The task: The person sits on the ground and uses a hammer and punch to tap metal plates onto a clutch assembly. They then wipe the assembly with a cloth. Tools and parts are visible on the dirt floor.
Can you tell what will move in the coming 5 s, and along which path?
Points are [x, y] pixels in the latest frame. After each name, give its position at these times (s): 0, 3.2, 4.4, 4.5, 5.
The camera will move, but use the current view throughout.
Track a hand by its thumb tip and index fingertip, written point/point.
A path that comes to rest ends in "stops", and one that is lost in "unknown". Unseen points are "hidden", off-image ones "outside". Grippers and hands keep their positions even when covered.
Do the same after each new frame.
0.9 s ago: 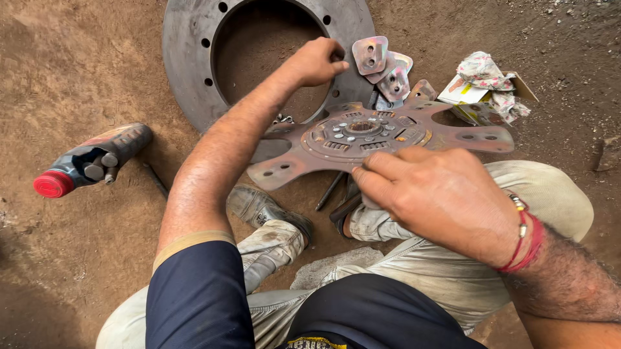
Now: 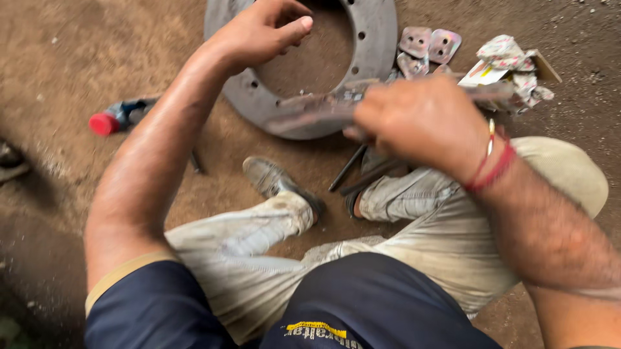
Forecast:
six-paddle rusty clutch disc: [364, 101] [329, 51] [315, 36] [306, 29] outside
left hand: [307, 25]/[307, 20] [341, 176]/[313, 161] [255, 113]/[242, 94] [234, 96]/[198, 63] [250, 132]/[233, 116]
right hand: [355, 134]/[374, 124] [357, 46]/[351, 53] [347, 46]/[356, 19] [348, 50]/[354, 13] [364, 79]/[358, 52]

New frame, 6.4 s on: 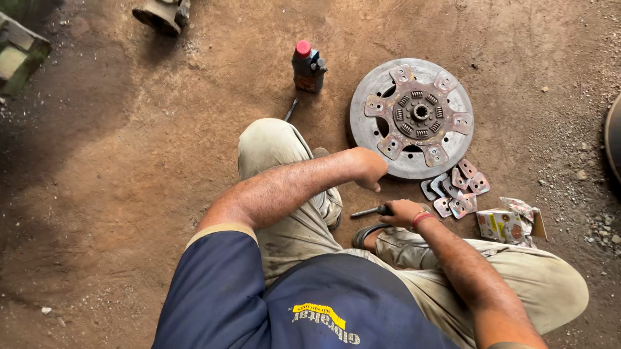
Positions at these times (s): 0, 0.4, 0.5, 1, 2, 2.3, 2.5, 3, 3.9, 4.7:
metal-handled hammer: [386, 209] [456, 234] [450, 236] hidden hidden hidden hidden [456, 245] [494, 237] [471, 235]
left hand: [375, 192]/[370, 178] [367, 193]/[362, 178] [367, 192]/[362, 177] [370, 190]/[366, 176] [366, 185]/[362, 171] [373, 190]/[370, 175] [383, 194]/[379, 176] [376, 193]/[374, 179] [393, 207]/[393, 193] [399, 207]/[398, 193]
right hand: [381, 221]/[387, 214] [464, 235]/[469, 231] [463, 234]/[465, 229] [453, 222]/[453, 216] [452, 215]/[455, 213] [460, 222]/[459, 218] [458, 220]/[457, 217] [440, 216]/[438, 213] [432, 213]/[431, 213] [457, 237]/[457, 237]

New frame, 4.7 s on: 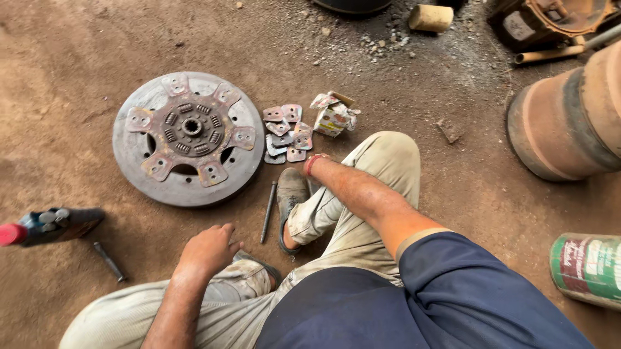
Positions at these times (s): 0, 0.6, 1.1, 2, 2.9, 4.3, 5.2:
metal-handled hammer: [307, 182] [309, 185] [316, 192] [259, 172] [257, 170] [262, 167] [265, 166]
left hand: [243, 243]/[232, 230] [245, 245]/[233, 239] [255, 251]/[246, 245] [247, 249]/[235, 241] [242, 247]/[229, 240] [248, 245]/[236, 240] [247, 246]/[235, 242]
right hand: [312, 177]/[313, 175] [312, 182]/[313, 179] [298, 169]/[300, 164] [273, 186]/[276, 174] [277, 186]/[277, 172] [280, 183]/[282, 170] [282, 183]/[283, 169]

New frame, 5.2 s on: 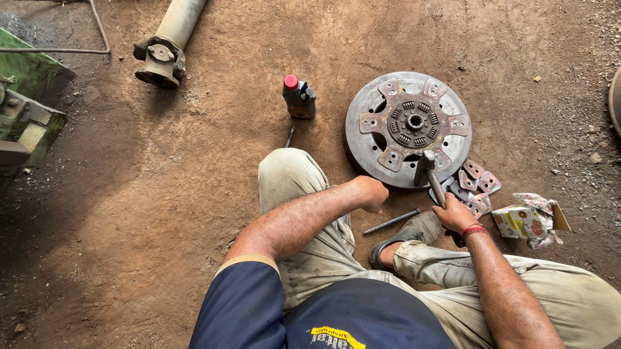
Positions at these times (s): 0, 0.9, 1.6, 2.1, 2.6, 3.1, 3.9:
metal-handled hammer: [435, 184] [434, 186] [433, 180] [434, 181] [432, 186] [430, 185] [433, 198]
left hand: [377, 215]/[371, 204] [376, 216]/[370, 204] [376, 216]/[372, 203] [376, 214]/[372, 202] [375, 216]/[371, 202] [375, 214]/[371, 201] [422, 149]/[418, 127]
right hand: [433, 207]/[444, 200] [432, 208]/[441, 202] [430, 202]/[439, 202] [432, 205]/[442, 204] [431, 208]/[441, 205] [431, 208]/[440, 205] [421, 205]/[424, 211]

